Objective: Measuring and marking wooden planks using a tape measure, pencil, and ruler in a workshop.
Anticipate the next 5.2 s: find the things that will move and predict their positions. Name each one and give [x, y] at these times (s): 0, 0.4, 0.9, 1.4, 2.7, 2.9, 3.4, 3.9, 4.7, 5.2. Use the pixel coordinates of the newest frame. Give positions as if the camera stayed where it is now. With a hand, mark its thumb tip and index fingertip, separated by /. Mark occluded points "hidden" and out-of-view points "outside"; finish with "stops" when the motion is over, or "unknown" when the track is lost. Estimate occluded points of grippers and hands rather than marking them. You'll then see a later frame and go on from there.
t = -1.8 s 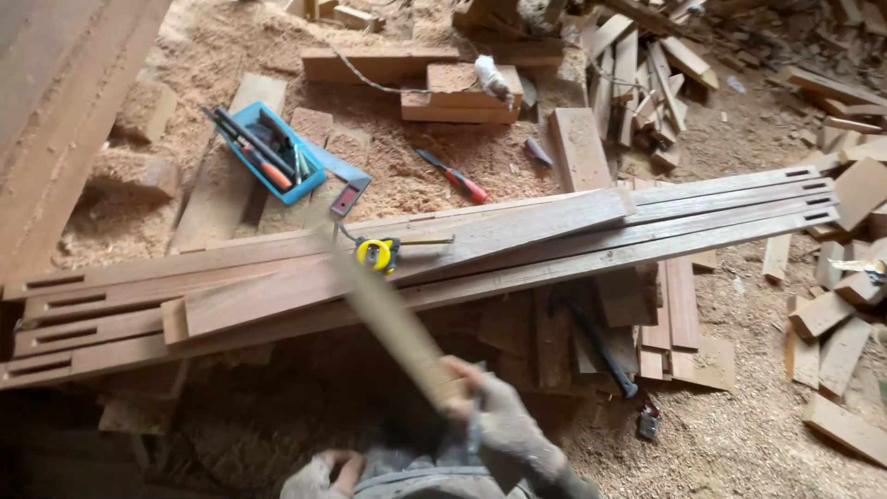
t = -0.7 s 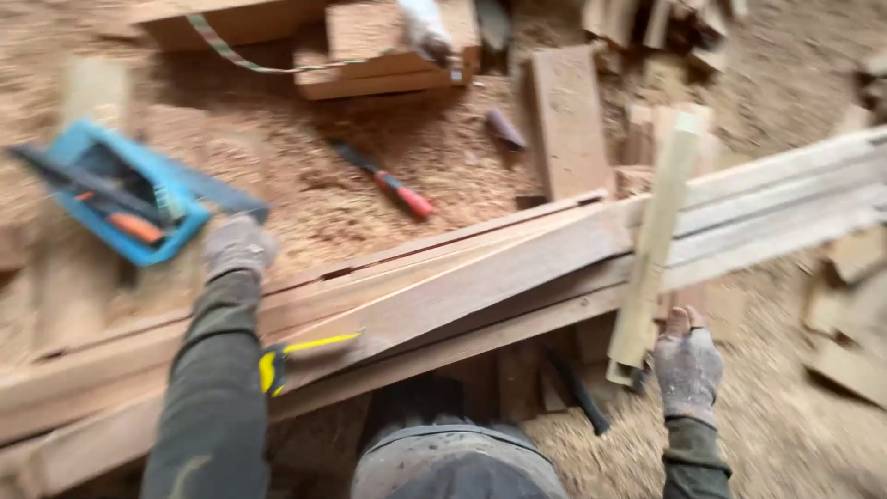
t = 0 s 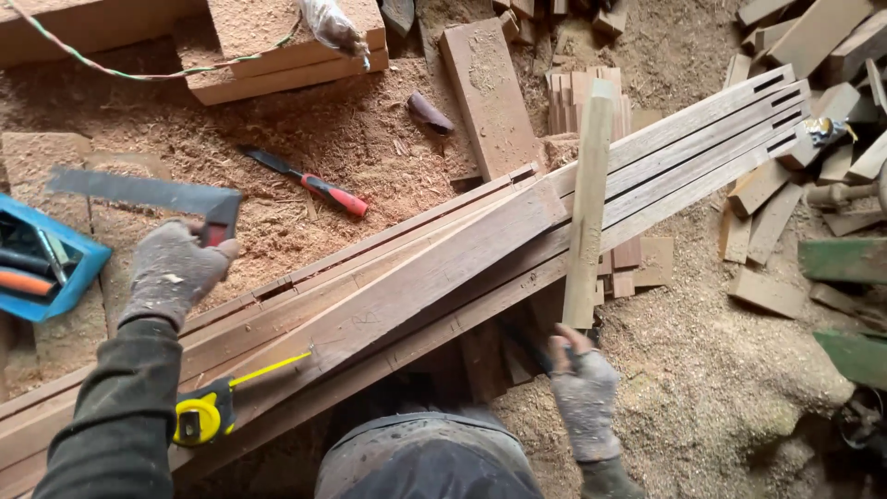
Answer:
pale short wooden stick with tenon ends: [589, 205] [589, 205] [589, 205] [589, 205] [589, 205] [589, 205] [589, 205] [589, 205] [484, 243] [446, 255]
steel try square with red handle: [159, 197] [389, 270] [406, 251] [408, 239] [406, 233] [403, 233] [404, 233] [405, 235] stops
blue marking pen: hidden [478, 330] [465, 293] [476, 289] [499, 284] [483, 277] [482, 272] [613, 286] [520, 295] [489, 307]
left hand: [236, 246]/[210, 241] [414, 374]/[404, 358] [437, 348]/[432, 282] [438, 343]/[426, 276] [433, 334]/[430, 277] stops
right hand: [554, 344]/[558, 327] [447, 343]/[435, 325] [439, 310]/[433, 309] [447, 303]/[437, 297] [471, 263]/[458, 248] [457, 266]/[447, 252] [453, 261]/[441, 252] [595, 264]/[598, 255] [491, 298]/[510, 263] [464, 314]/[478, 272]

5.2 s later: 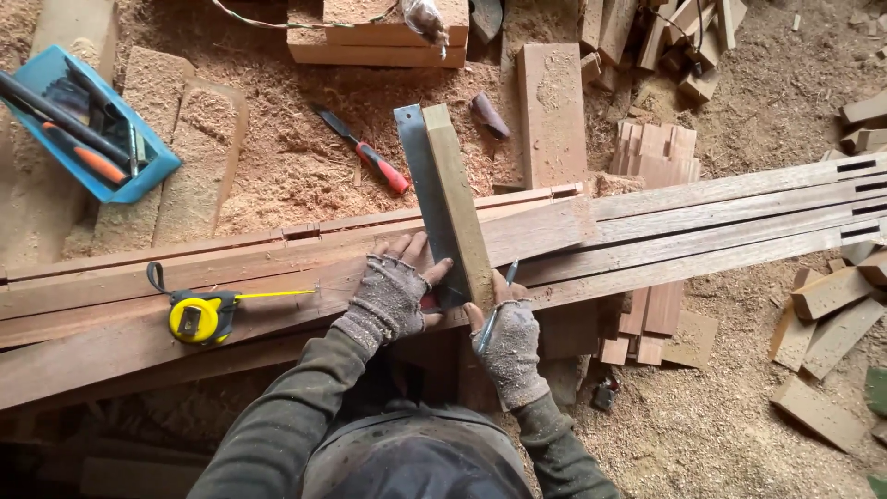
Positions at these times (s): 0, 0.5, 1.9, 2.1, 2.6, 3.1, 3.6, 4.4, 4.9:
pale short wooden stick with tenon ends: [467, 243] [465, 258] [461, 258] [459, 259] [547, 239] [634, 240] stops
steel try square with red handle: [427, 208] [432, 204] [431, 203] [429, 206] [418, 221] [355, 305] [476, 407] [745, 365] [742, 243]
blue marking pen: [496, 308] [535, 320] [504, 258] [521, 291] [556, 356] [632, 338] [457, 465] hidden hidden
left hand: [440, 320]/[449, 259] [436, 323]/[465, 257] [434, 320]/[462, 257] [434, 321]/[463, 259] [421, 328]/[414, 296] [380, 426]/[372, 397] [421, 486]/[431, 469] unknown
right hand: [470, 307]/[495, 271] [523, 280]/[524, 262] [500, 247]/[490, 236] [516, 311]/[509, 299] [528, 333]/[560, 309] [614, 315]/[630, 302] [433, 455]/[481, 427] [694, 359]/[708, 364] [707, 253]/[720, 261]

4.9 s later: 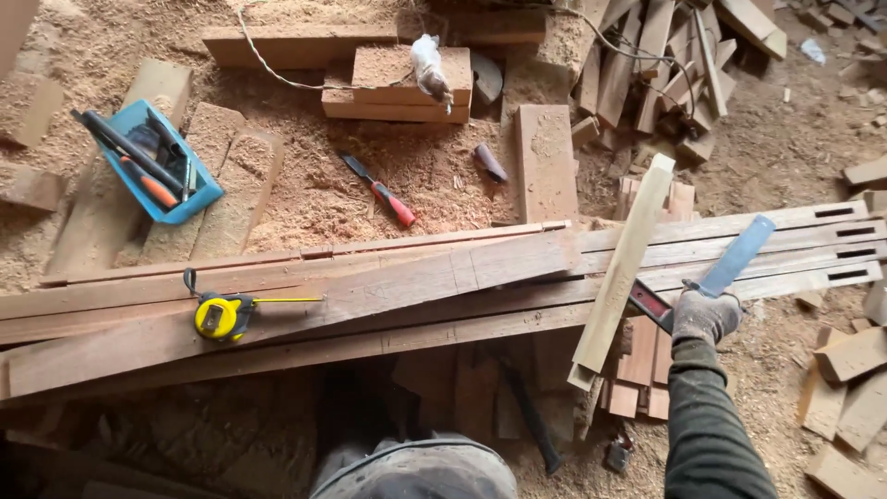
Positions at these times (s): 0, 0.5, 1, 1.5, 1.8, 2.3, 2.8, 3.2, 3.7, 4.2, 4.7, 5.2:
pale short wooden stick with tenon ends: [622, 272] [620, 266] [548, 370] [498, 389] [489, 387] [494, 389] [492, 391] [491, 390] [493, 387] [506, 388] [509, 389] [517, 388]
steel try square with red handle: [721, 274] [696, 270] stops
blue marking pen: hidden [617, 296] [572, 455] [538, 472] [527, 472] [533, 474] [531, 475] [530, 474] [531, 471] [545, 465] [548, 467] [553, 463]
right hand: [692, 285]/[705, 293] [577, 286]/[634, 286] [550, 452]/[577, 421] [514, 471]/[527, 443] [495, 484]/[524, 445] [498, 487]/[529, 447] [498, 487]/[527, 446] [498, 485]/[527, 444] [499, 484]/[528, 443] [510, 476]/[534, 437] [512, 478]/[532, 442] [518, 472]/[539, 435]

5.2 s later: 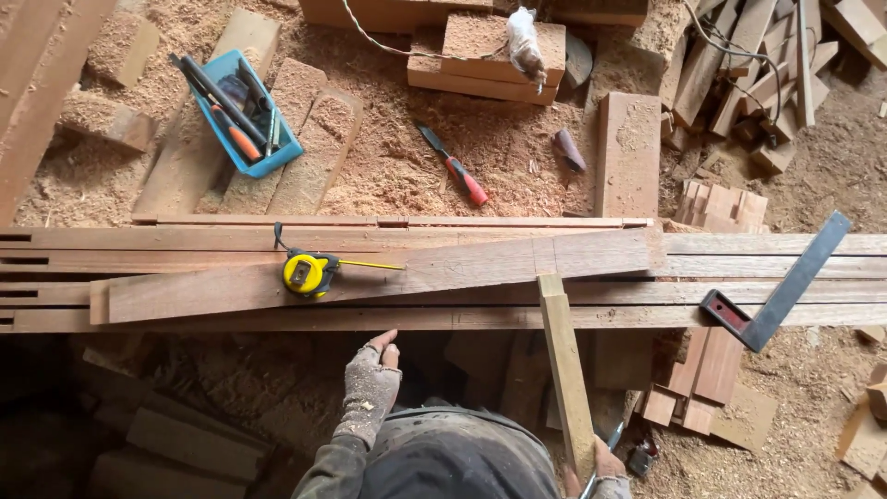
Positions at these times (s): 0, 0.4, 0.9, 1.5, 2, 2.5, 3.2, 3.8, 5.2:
pale short wooden stick with tenon ends: [568, 381] [580, 380] [694, 294] stops
yellow and black tape measure: [308, 274] [308, 274] [318, 268] [342, 414] [387, 476] [364, 447] [240, 352] [239, 393] [230, 321]
blue marking pen: [601, 460] [606, 466] hidden hidden [459, 390] [465, 376] [548, 320] [561, 311] [560, 228]
long reddish plank with tenon ends: [385, 273] [385, 273] [385, 273] [385, 273] [385, 273] [385, 273] [385, 273] [385, 273] [377, 294]
left hand: [389, 349]/[395, 332] [370, 340]/[374, 320] [350, 284]/[332, 240] [338, 387]/[344, 382] [398, 424]/[403, 444] [398, 401]/[382, 426] [276, 325]/[254, 343] [297, 365]/[280, 374] [212, 263]/[231, 287]
right hand: [565, 463]/[588, 430] [571, 462]/[596, 435] [661, 313]/[691, 313] [640, 381]/[649, 364] [437, 397]/[437, 362] [434, 380]/[433, 366] [532, 296]/[536, 290] [539, 288]/[543, 292] [566, 207]/[568, 208]

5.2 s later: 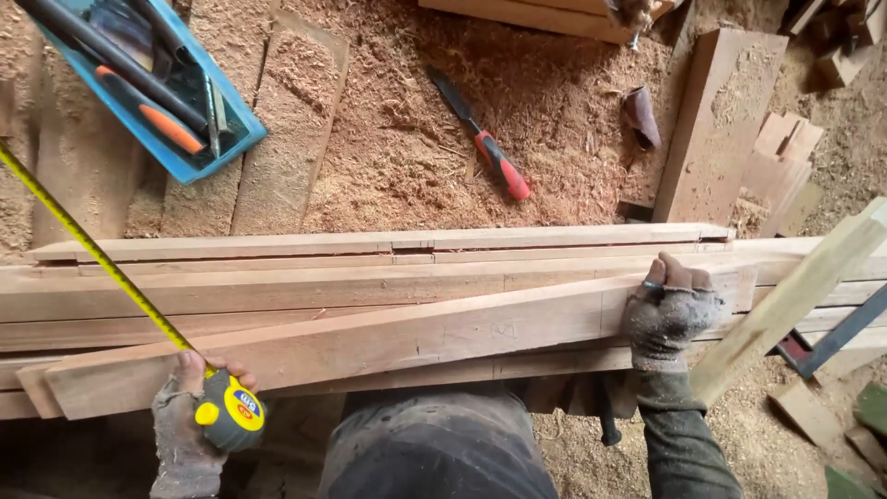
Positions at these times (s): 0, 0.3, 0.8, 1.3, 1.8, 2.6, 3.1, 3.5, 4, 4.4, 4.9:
yellow and black tape measure: [230, 412] [231, 413] [284, 492] [293, 497] [302, 471] [273, 469] [275, 471] [271, 468] [268, 461] [273, 453] [312, 468]
blue marking pen: [651, 287] [656, 288] [684, 392] [661, 366] [671, 361] [646, 359] [644, 355] [643, 348] [650, 353] [652, 355] [689, 367]
left hand: [184, 349]/[219, 370] [196, 352]/[219, 365] [325, 420]/[317, 455] [338, 404]/[301, 437] [340, 381]/[303, 412] [315, 376]/[279, 413] [324, 377]/[285, 413] [324, 378]/[283, 410] [327, 382]/[293, 390] [323, 378]/[296, 374] [360, 386]/[326, 404]
right hand: [665, 261]/[664, 258] [669, 267]/[665, 258] [665, 369]/[661, 333] [636, 345]/[633, 334] [640, 339]/[640, 335] [610, 340]/[613, 347] [608, 333]/[614, 350] [608, 330]/[612, 346] [606, 338]/[614, 346] [605, 340]/[613, 345] [648, 347]/[650, 345]

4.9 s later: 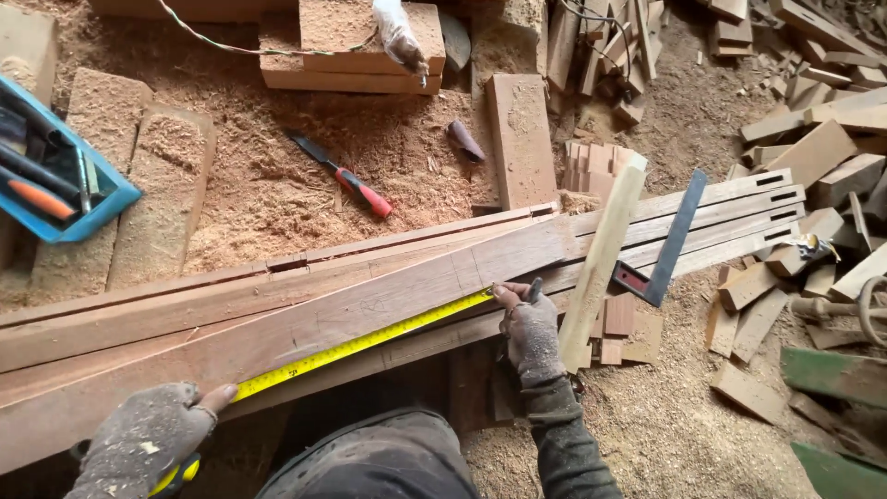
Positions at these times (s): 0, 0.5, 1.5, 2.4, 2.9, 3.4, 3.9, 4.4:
yellow and black tape measure: [175, 474] [298, 416] [263, 431] [110, 491] [117, 487] [120, 486] [122, 487] [134, 488]
blue marking pen: [532, 294] [601, 264] [591, 273] [494, 300] stops
left hand: [232, 387]/[201, 425] [344, 345]/[332, 360] [305, 368]/[293, 379] [192, 399]/[151, 429] [189, 395]/[159, 418] [185, 396]/[165, 414] [189, 394]/[159, 417] [193, 390]/[160, 416]
right hand: [497, 288]/[499, 288] [570, 254]/[569, 250] [557, 267]/[556, 269] [459, 301]/[462, 296] [462, 301]/[464, 299] [468, 303]/[472, 301] [468, 303]/[471, 302] [463, 301]/[465, 298]

